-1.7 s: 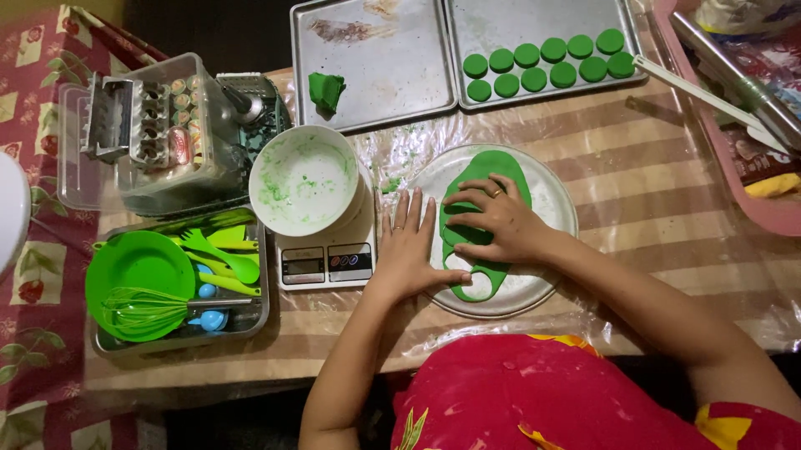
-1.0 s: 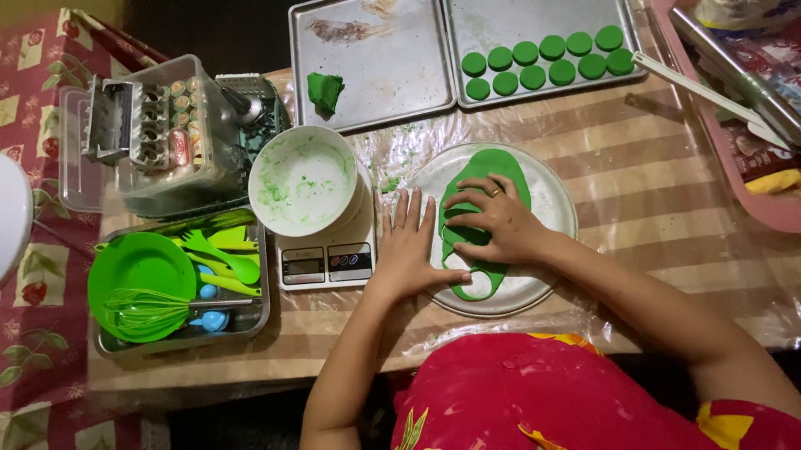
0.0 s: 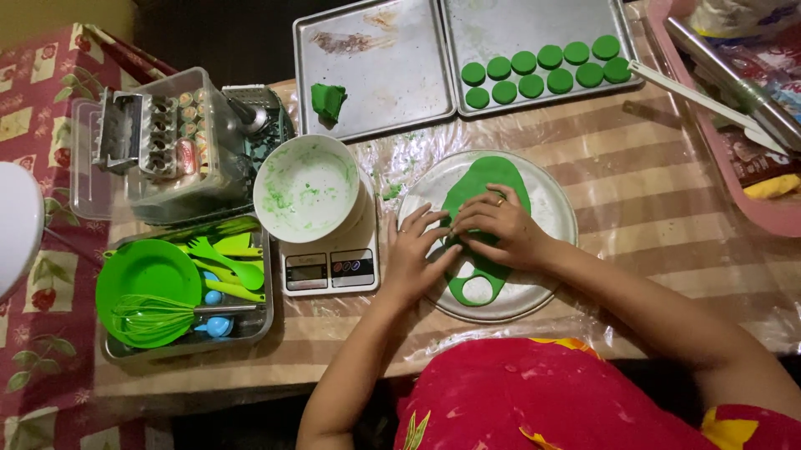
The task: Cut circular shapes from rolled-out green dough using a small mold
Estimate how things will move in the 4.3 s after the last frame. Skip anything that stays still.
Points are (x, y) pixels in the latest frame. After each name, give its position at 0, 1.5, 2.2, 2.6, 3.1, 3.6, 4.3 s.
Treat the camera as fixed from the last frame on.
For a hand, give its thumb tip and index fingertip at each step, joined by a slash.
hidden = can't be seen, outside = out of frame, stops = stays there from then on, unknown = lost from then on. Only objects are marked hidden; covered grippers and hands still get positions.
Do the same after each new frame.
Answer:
small round metal cutter: (458, 234) (461, 252) (461, 255) (464, 248) (468, 248) (471, 245) (479, 235)
green dough disc: (458, 235) (461, 253) (461, 255) (463, 249) (465, 248) (466, 246) (439, 226)
left hand: (462, 250)/(453, 237) (460, 254)/(463, 229) (459, 257)/(463, 230) (458, 260)/(461, 226) (465, 265)/(461, 227) (466, 261)/(465, 230) (430, 227)/(436, 218)
right hand: (462, 240)/(456, 233) (458, 257)/(454, 245) (458, 261)/(454, 249) (458, 258)/(456, 234) (456, 259)/(460, 231) (460, 265)/(464, 231) (459, 257)/(475, 221)

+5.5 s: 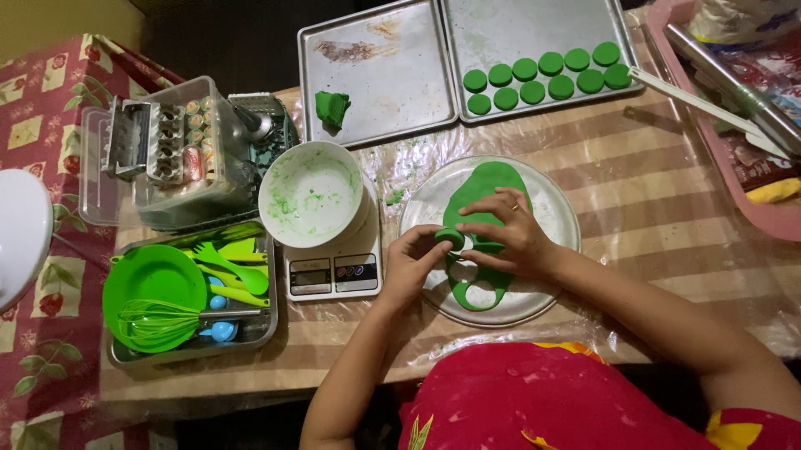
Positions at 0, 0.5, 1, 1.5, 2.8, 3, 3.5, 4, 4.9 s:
left hand: (451, 247)/(446, 229) (456, 252)/(451, 234) (454, 248)/(448, 231) (454, 248)/(447, 231) (463, 252)/(459, 235) (453, 247)/(451, 234) (463, 255)/(457, 237) (454, 247)/(450, 235) (462, 253)/(460, 240)
right hand: (462, 253)/(458, 227) (465, 253)/(461, 234) (468, 246)/(462, 235) (466, 249)/(461, 236) (464, 254)/(462, 238) (465, 254)/(464, 239) (462, 261)/(456, 238) (468, 253)/(465, 238) (465, 252)/(466, 241)

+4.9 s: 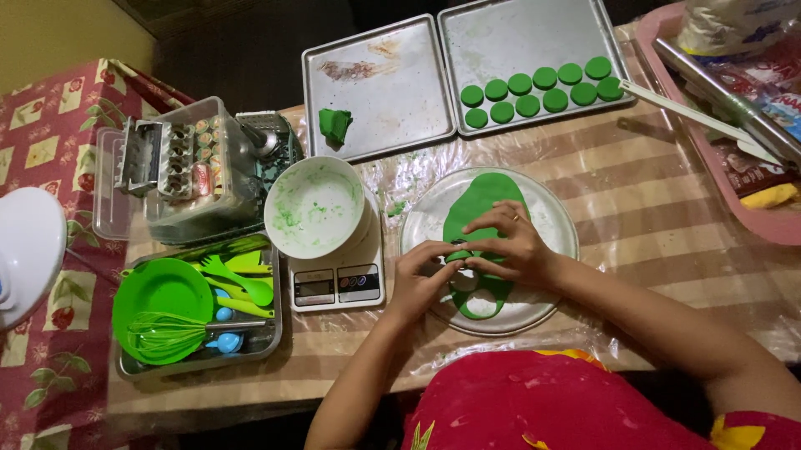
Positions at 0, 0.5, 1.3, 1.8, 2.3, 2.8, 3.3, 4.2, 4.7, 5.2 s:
left hand: (462, 261)/(460, 249) (462, 259)/(459, 245) (453, 256)/(441, 225) (458, 259)/(451, 236) (459, 263)/(443, 230) (453, 257)/(436, 228) stops

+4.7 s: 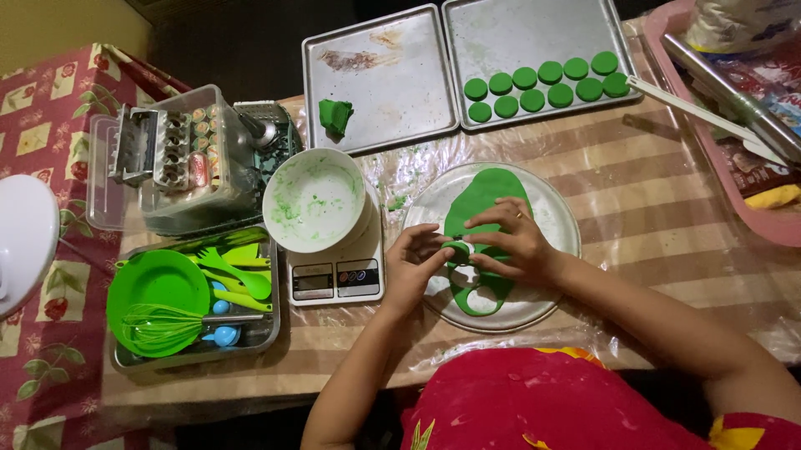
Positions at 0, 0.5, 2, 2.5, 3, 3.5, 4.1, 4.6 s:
left hand: (453, 252)/(437, 226) (450, 251)/(436, 225) (446, 250)/(437, 228) (447, 251)/(437, 234) (455, 255)/(446, 236) (465, 260)/(458, 242) (456, 254)/(449, 236) (458, 256)/(449, 238)

